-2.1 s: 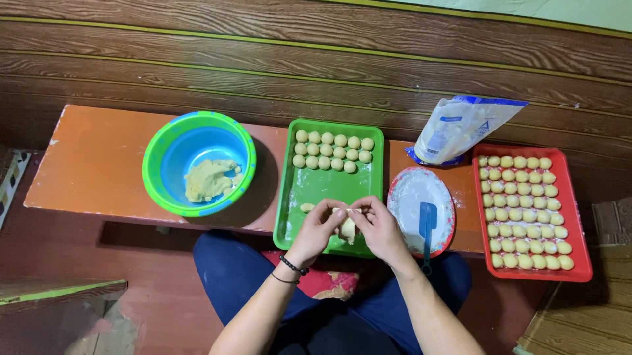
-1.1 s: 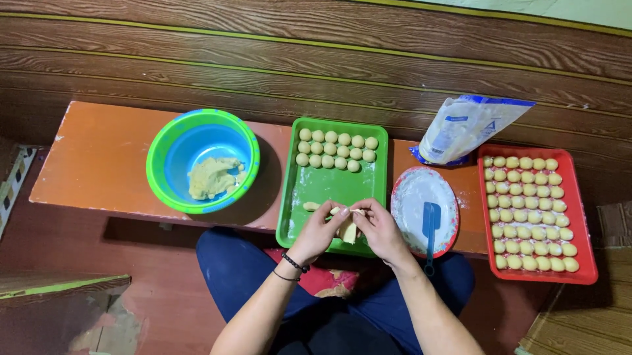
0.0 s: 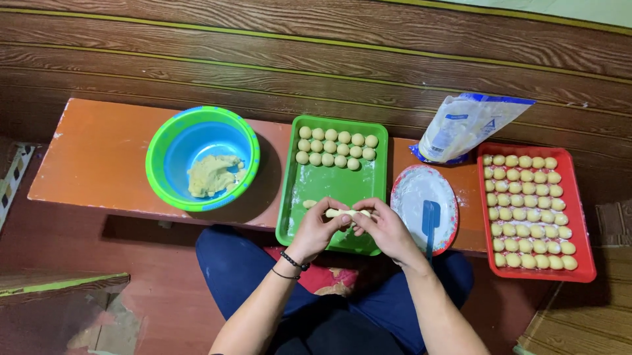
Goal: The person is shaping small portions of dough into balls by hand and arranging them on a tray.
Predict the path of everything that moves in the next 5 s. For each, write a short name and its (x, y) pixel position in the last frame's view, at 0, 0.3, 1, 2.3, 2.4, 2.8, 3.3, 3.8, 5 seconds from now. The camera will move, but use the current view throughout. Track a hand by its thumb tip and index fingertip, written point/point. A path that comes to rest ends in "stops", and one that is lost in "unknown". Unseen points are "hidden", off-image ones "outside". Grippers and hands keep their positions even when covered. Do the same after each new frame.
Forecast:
left hand: (350, 216)/(347, 208) (352, 219)/(351, 215) (357, 224)/(360, 227) (349, 212)/(359, 211) (346, 211)/(357, 213) (357, 228)/(352, 205) (362, 229)/(354, 221) (358, 234)/(351, 221) (320, 208)/(362, 198)
right hand: (356, 217)/(353, 205) (356, 219)/(355, 205) (362, 203)/(356, 194) (355, 217)/(349, 202) (355, 221)/(345, 206) (355, 223)/(353, 208) (367, 207)/(365, 205) (356, 222)/(341, 223) (312, 279)/(314, 217)

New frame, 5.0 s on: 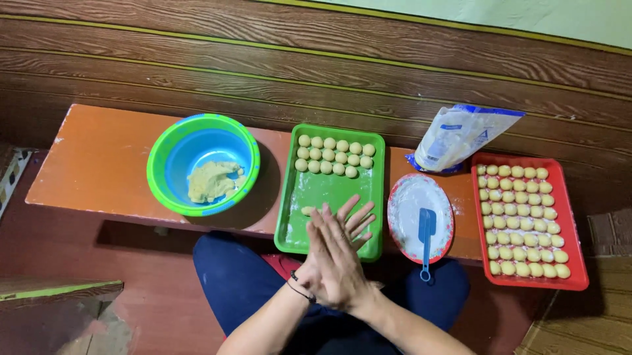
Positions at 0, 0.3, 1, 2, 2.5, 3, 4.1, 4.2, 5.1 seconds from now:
left hand: (321, 211)/(361, 201) (325, 223)/(356, 202) (330, 227)/(353, 210) (321, 201)/(348, 200) (346, 206)/(359, 190) (358, 175)/(380, 169) (324, 220)/(341, 180) (344, 201)/(359, 188) (340, 207)/(367, 215)
right hand: (314, 279)/(316, 218) (320, 264)/(323, 209) (327, 254)/(329, 198) (308, 236)/(308, 190) (346, 194)/(353, 157) (359, 200)/(356, 164) (331, 208)/(339, 168) (330, 212)/(338, 173) (316, 216)/(321, 174)

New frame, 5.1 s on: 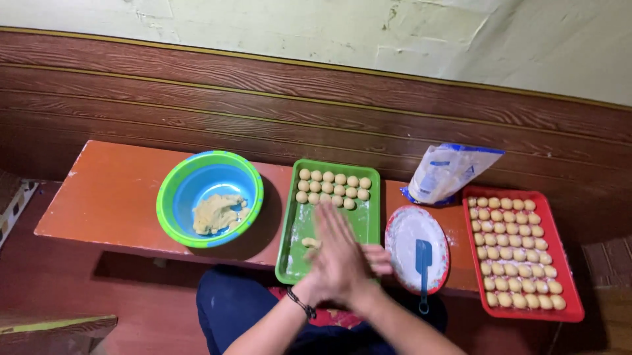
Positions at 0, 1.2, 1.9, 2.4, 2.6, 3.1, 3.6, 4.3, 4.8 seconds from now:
left hand: (339, 239)/(364, 247) (337, 237)/(352, 230) (354, 252)/(369, 245) (322, 226)/(360, 220) (332, 237)/(365, 235) (325, 230)/(356, 224) (331, 237)/(352, 234) (341, 252)/(361, 243) (371, 264)/(383, 256)
right hand: (317, 248)/(321, 210) (330, 253)/(332, 214) (337, 257)/(332, 223) (336, 254)/(339, 217) (328, 264)/(326, 232) (317, 271)/(313, 236) (326, 259)/(325, 226) (321, 282)/(317, 244) (361, 252)/(357, 226)

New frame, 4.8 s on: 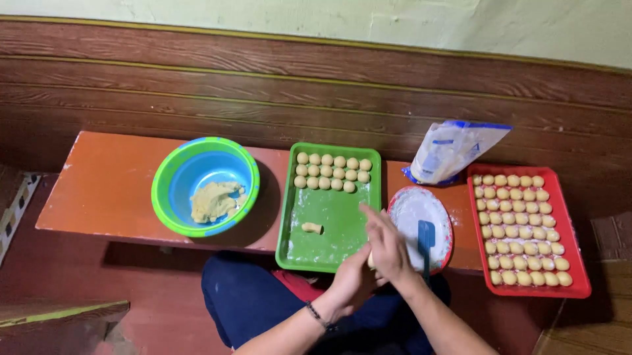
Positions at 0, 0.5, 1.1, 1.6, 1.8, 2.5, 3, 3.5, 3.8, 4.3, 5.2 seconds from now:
left hand: (373, 252)/(385, 244) (332, 229)/(359, 221) (334, 228)/(354, 223) (322, 228)/(358, 216) (325, 234)/(358, 223) (347, 230)/(365, 230) (319, 226)/(341, 213) (325, 234)/(341, 237) (332, 234)/(355, 231) (345, 240)/(362, 241) (330, 225)/(351, 215)
right hand: (363, 241)/(358, 214) (322, 267)/(316, 227) (313, 275)/(310, 232) (311, 261)/(313, 223) (325, 245)/(328, 210) (316, 259)/(313, 220) (315, 246)/(315, 213) (309, 236)/(313, 207) (308, 238)/(306, 216) (316, 247)/(312, 221) (318, 238)/(317, 209)

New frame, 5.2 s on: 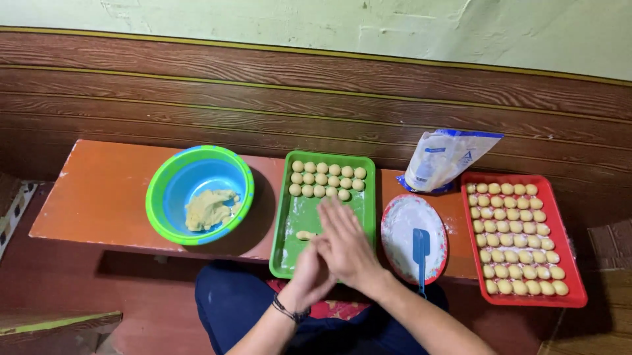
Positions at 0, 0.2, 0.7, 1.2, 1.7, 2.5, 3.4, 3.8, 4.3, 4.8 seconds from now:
left hand: (324, 226)/(345, 216) (324, 231)/(343, 221) (315, 224)/(350, 215) (320, 230)/(350, 221) (331, 247)/(345, 241) (309, 226)/(337, 215) (325, 225)/(348, 218) (328, 228)/(345, 226) (335, 232)/(349, 225) (327, 220)/(344, 216)
right hand: (311, 239)/(310, 210) (296, 263)/(290, 229) (302, 258)/(301, 216) (312, 240)/(313, 207) (316, 243)/(314, 210) (297, 279)/(288, 245) (321, 242)/(318, 214) (316, 247)/(315, 215) (323, 239)/(324, 209) (319, 241)/(320, 209)

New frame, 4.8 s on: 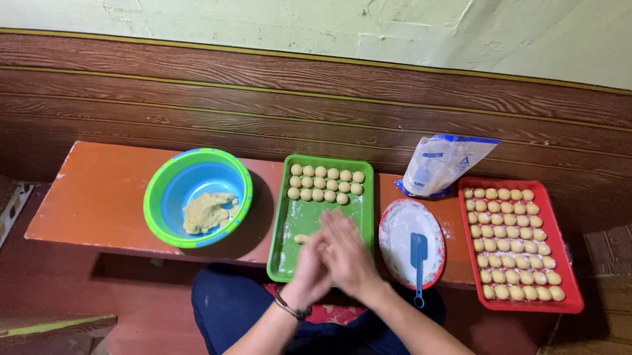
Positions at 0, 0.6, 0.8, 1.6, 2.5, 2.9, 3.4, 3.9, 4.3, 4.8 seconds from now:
dough portion shaped into a ball: hidden (332, 237) hidden hidden (331, 241) (358, 200) stops
green and blue plastic bowl: (197, 197) (197, 197) (197, 197) (197, 197) (197, 197) (197, 197) (197, 197) (197, 197) (195, 195) (222, 218)
left hand: (326, 226)/(343, 222) (327, 218)/(345, 215) (326, 217)/(350, 212) (311, 223)/(345, 217) (325, 223)/(343, 218) (339, 261)/(342, 264) (333, 266)/(335, 264) (275, 233)/(281, 232) (236, 227)/(234, 216) (241, 233)/(240, 220)
right hand: (318, 246)/(319, 215) (377, 199)/(370, 198) (333, 233)/(327, 218) (302, 266)/(301, 228) (328, 253)/(328, 229) (356, 209)/(356, 195) (354, 205)/(354, 196) (309, 252)/(305, 234) (323, 240)/(323, 228) (254, 217)/(246, 198)

